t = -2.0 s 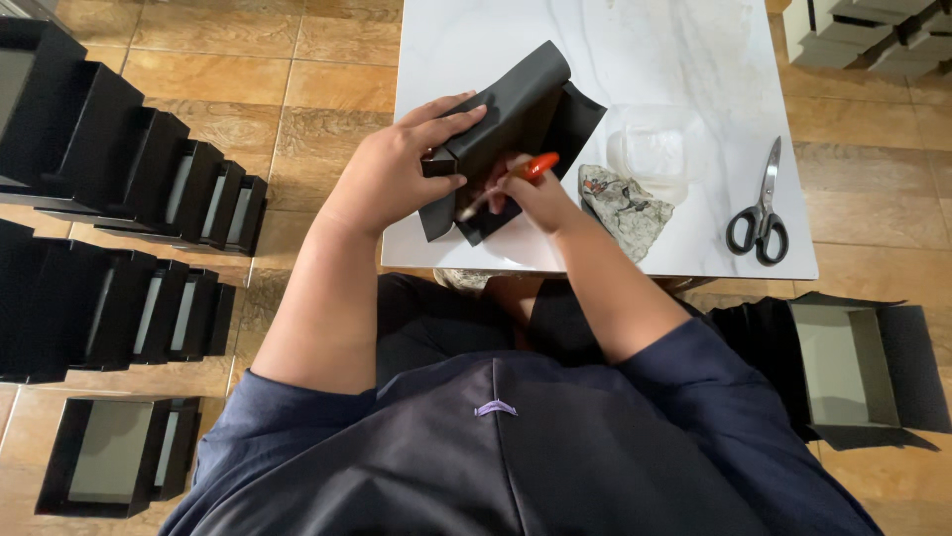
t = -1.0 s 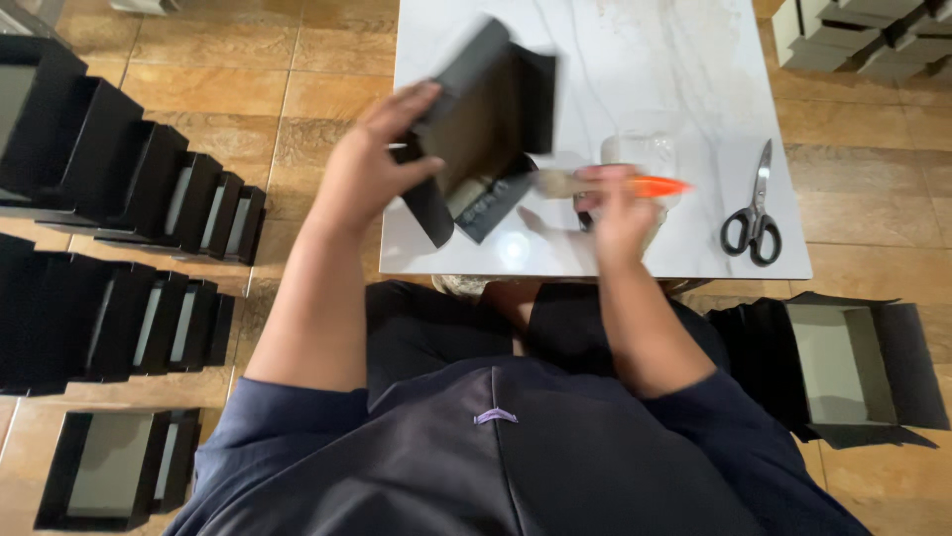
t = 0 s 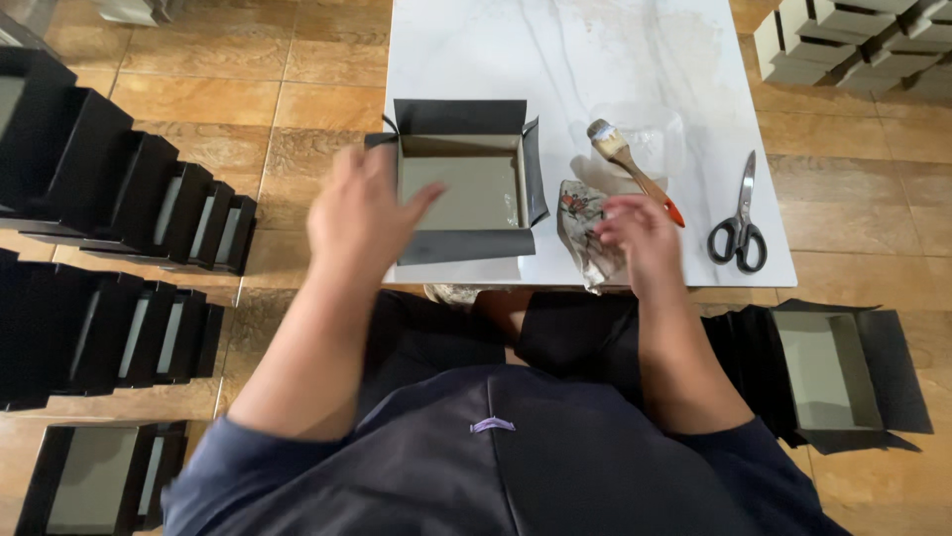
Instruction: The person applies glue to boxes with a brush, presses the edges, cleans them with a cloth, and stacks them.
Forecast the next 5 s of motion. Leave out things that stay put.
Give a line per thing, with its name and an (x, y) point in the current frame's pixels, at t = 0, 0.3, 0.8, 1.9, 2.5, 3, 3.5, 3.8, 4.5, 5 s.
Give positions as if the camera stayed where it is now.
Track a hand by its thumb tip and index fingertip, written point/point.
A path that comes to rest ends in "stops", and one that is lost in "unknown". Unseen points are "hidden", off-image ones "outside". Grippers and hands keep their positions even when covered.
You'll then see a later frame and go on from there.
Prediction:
stained gray cloth rag: (589, 231) (590, 220) (551, 257) (513, 159) (521, 153) (514, 243) (513, 164) (516, 244) (514, 242) (517, 157)
left hand: (445, 191)/(386, 161) (545, 182)/(514, 164) (499, 198)/(478, 206) (502, 204)/(484, 207) (501, 211)/(485, 214) stops
right hand: (613, 217)/(614, 205) (595, 226)/(598, 216) (552, 237)/(550, 207) (514, 162)/(515, 164) (520, 153)/(516, 150) (513, 241)/(510, 244) (517, 173)/(514, 176) (511, 241)/(508, 244) (517, 242)/(512, 245) (520, 159)/(515, 162)

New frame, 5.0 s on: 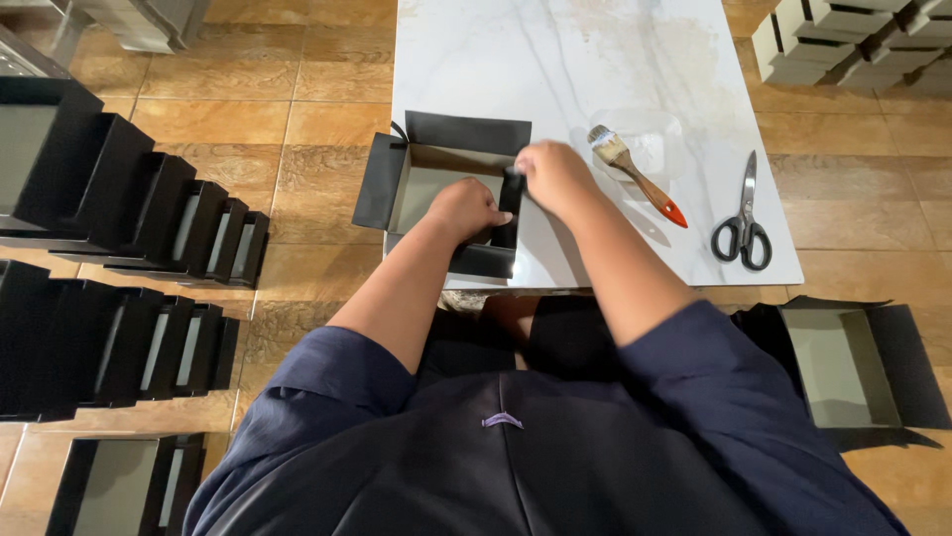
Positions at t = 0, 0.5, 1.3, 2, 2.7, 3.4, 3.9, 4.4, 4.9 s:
stained gray cloth rag: (521, 165) hidden hidden hidden (525, 255) (523, 257) (524, 212) (526, 168) (523, 207)
left hand: (506, 221)/(492, 223) (506, 221)/(492, 223) (487, 240)/(490, 189) stops
right hand: (523, 167)/(519, 170) (532, 185)/(514, 187) (525, 209)/(528, 219) (532, 234)/(527, 231) (526, 251)/(516, 252) (521, 254)/(516, 255) (531, 208)/(523, 210) (528, 170)/(521, 169) (526, 234)/(521, 234)

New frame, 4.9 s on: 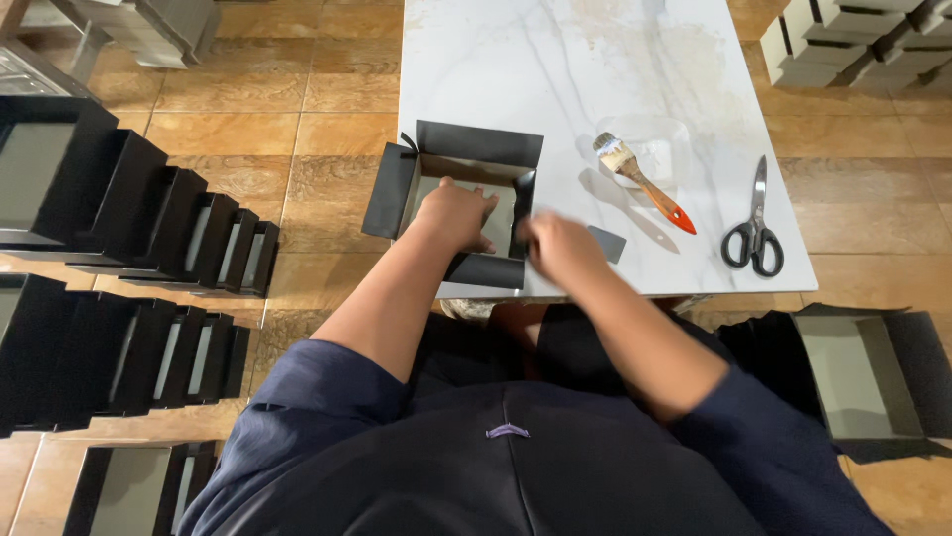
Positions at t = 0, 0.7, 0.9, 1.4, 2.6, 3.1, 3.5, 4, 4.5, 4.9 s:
stained gray cloth rag: (528, 215) (526, 267) (526, 185) (528, 271) (531, 187) (530, 230) (529, 264) (540, 268) (539, 303) (583, 260)
left hand: (491, 253)/(494, 197) (491, 250)/(495, 200) (489, 251)/(494, 200) (491, 253)/(495, 200) (490, 251)/(492, 205) (488, 252)/(492, 204) (490, 252)/(494, 200) (555, 280)/(547, 248) (540, 277)/(538, 271) (424, 229)/(401, 231)
right hand: (531, 242)/(526, 242) (530, 262)/(519, 263) (536, 193)/(522, 197) (528, 267)/(513, 261) (539, 192)/(526, 193) (540, 186)/(526, 186) (527, 260)/(514, 256) (571, 253)/(562, 240) (533, 310)/(541, 298) (579, 260)/(586, 260)

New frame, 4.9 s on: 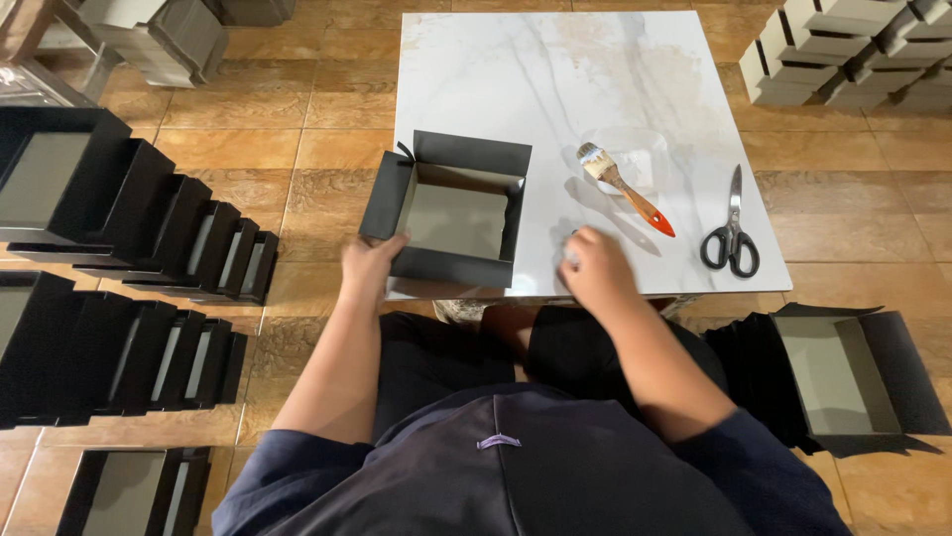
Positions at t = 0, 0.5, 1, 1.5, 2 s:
black cardboard box with open flaps: (455, 210) (467, 173) stops
stained gray cloth rag: (570, 261) (553, 248) (462, 250) (457, 258) (453, 259)
left hand: (419, 232)/(397, 235) (451, 194)/(429, 177) (424, 165)/(452, 155) stops
right hand: (566, 261)/(573, 261) (549, 272)/(541, 266) (475, 264)/(471, 263) (480, 269)/(481, 269) (448, 272)/(449, 274)

